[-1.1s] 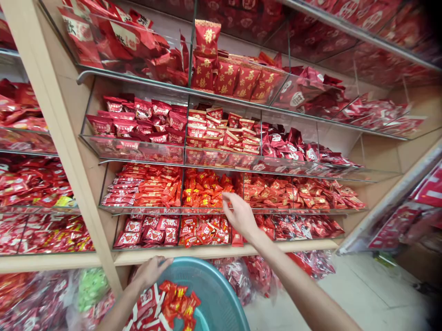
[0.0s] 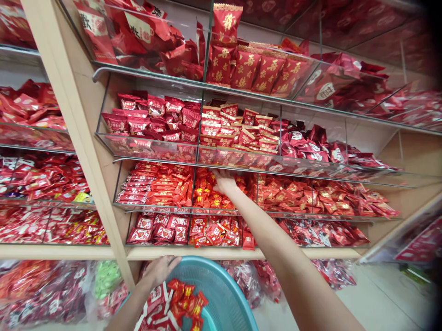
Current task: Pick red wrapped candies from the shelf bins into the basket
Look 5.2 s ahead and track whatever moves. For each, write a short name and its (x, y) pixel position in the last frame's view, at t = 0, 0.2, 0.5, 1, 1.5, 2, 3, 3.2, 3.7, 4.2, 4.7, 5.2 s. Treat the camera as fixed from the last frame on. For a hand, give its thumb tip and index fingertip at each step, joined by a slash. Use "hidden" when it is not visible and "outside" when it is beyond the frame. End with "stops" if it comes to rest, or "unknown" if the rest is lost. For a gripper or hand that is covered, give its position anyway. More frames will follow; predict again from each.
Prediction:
teal plastic basket: (191, 302) (192, 302) (192, 304) (190, 304) (190, 303) (189, 309) (192, 305) (192, 306) (191, 309) (192, 322) outside outside
handful of red-orange wrapped candies: hidden hidden hidden hidden hidden hidden hidden hidden hidden (230, 180) (220, 252) (190, 291)
right hand: (215, 188)/(212, 170) (216, 187)/(213, 170) (216, 186)/(212, 177) (221, 186)/(213, 181) (209, 191)/(213, 177) (214, 200)/(213, 184) (213, 199)/(211, 185) (212, 196)/(212, 184) (211, 198)/(212, 187) (222, 175)/(227, 172) (217, 253)/(217, 241) (183, 296)/(182, 277)

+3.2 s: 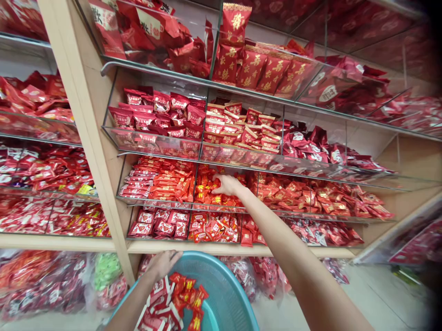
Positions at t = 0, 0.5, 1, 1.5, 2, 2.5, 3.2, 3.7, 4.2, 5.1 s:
teal plastic basket: (190, 298) (189, 301) (190, 313) (193, 321) (189, 322) (186, 329) (189, 330) (186, 327) (187, 312) (190, 306)
handful of red-orange wrapped candies: hidden hidden (231, 178) (220, 246) (189, 283) (197, 283) hidden hidden hidden hidden
right hand: (213, 193)/(213, 181) (212, 194)/(212, 184) (224, 172)/(228, 170) (217, 247)/(217, 235) (182, 288)/(181, 269) (195, 281)/(195, 266) (199, 330)/(201, 319) (184, 277)/(183, 267) (183, 267)/(184, 263) (210, 203)/(224, 191)

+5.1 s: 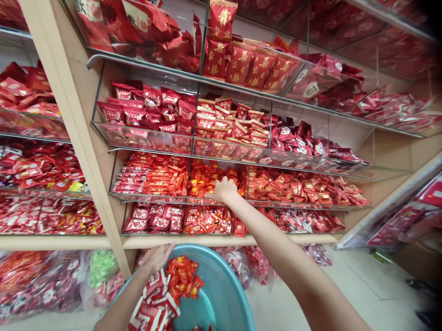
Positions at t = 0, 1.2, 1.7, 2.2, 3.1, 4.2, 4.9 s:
teal plastic basket: (186, 294) hidden hidden (186, 319) (184, 317) hidden (185, 320)
handful of red-orange wrapped candies: hidden (212, 188) (219, 182) (187, 252) (175, 278) hidden hidden
right hand: (204, 197)/(217, 185) (208, 199)/(212, 192) (210, 187)/(216, 183) (177, 260)/(182, 252) (171, 285)/(171, 272) (187, 284)/(186, 259) (209, 312)/(203, 312)

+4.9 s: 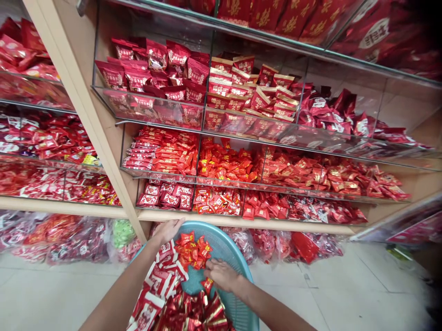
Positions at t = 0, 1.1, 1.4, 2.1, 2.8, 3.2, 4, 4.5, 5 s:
teal plastic basket: (192, 283) (195, 269) (194, 267) (195, 271) (195, 268) (194, 267) (195, 276) stops
handful of red-orange wrapped candies: hidden hidden hidden hidden (237, 165) (237, 164) (221, 201) (181, 230) (193, 225)
left hand: (185, 219)/(183, 224) (185, 218)/(183, 223) (185, 219)/(183, 222) (185, 219)/(182, 222) (185, 219)/(183, 222) (184, 219)/(183, 224) (185, 218)/(182, 225) (175, 211)/(181, 222) (176, 212)/(180, 225)
right hand: (214, 280)/(208, 279) (227, 187)/(224, 179) (230, 172)/(237, 160) (228, 179)/(235, 160) (234, 170)/(234, 161) (236, 169)/(233, 161) (209, 199)/(207, 189) (180, 239)/(177, 234) (189, 233)/(184, 226)

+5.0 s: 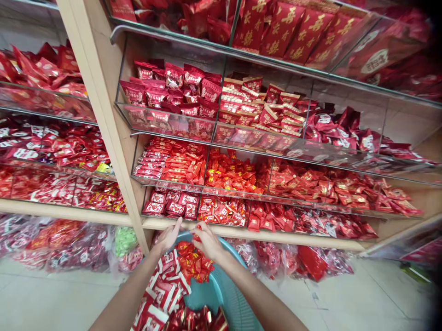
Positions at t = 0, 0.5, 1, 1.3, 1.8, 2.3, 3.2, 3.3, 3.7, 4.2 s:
handful of red-orange wrapped candies: (198, 234) (202, 247) (205, 242) (188, 243) (180, 246) (199, 239) (196, 236) (195, 236) (193, 237) (194, 240)
right hand: (194, 243)/(189, 235) (199, 255)/(193, 241) (202, 245)/(196, 235) (183, 240)/(178, 234) (173, 251)/(167, 242) (194, 236)/(192, 228) (189, 230)/(185, 232) (188, 231)/(184, 233) (185, 235)/(183, 236) (188, 237)/(185, 236)

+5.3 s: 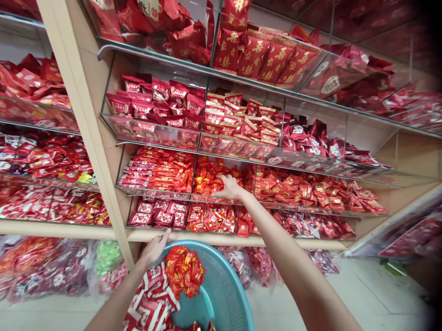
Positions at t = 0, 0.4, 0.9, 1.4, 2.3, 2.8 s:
teal plastic basket: (188, 293) (189, 300) (188, 305) (188, 302) (187, 299) (189, 311)
handful of red-orange wrapped candies: hidden hidden hidden hidden (232, 170) (208, 246)
right hand: (215, 195)/(217, 177) (215, 200)/(217, 177) (215, 199)/(216, 178) (215, 198)/(215, 179) (226, 171)/(229, 168) (205, 233)/(204, 231)

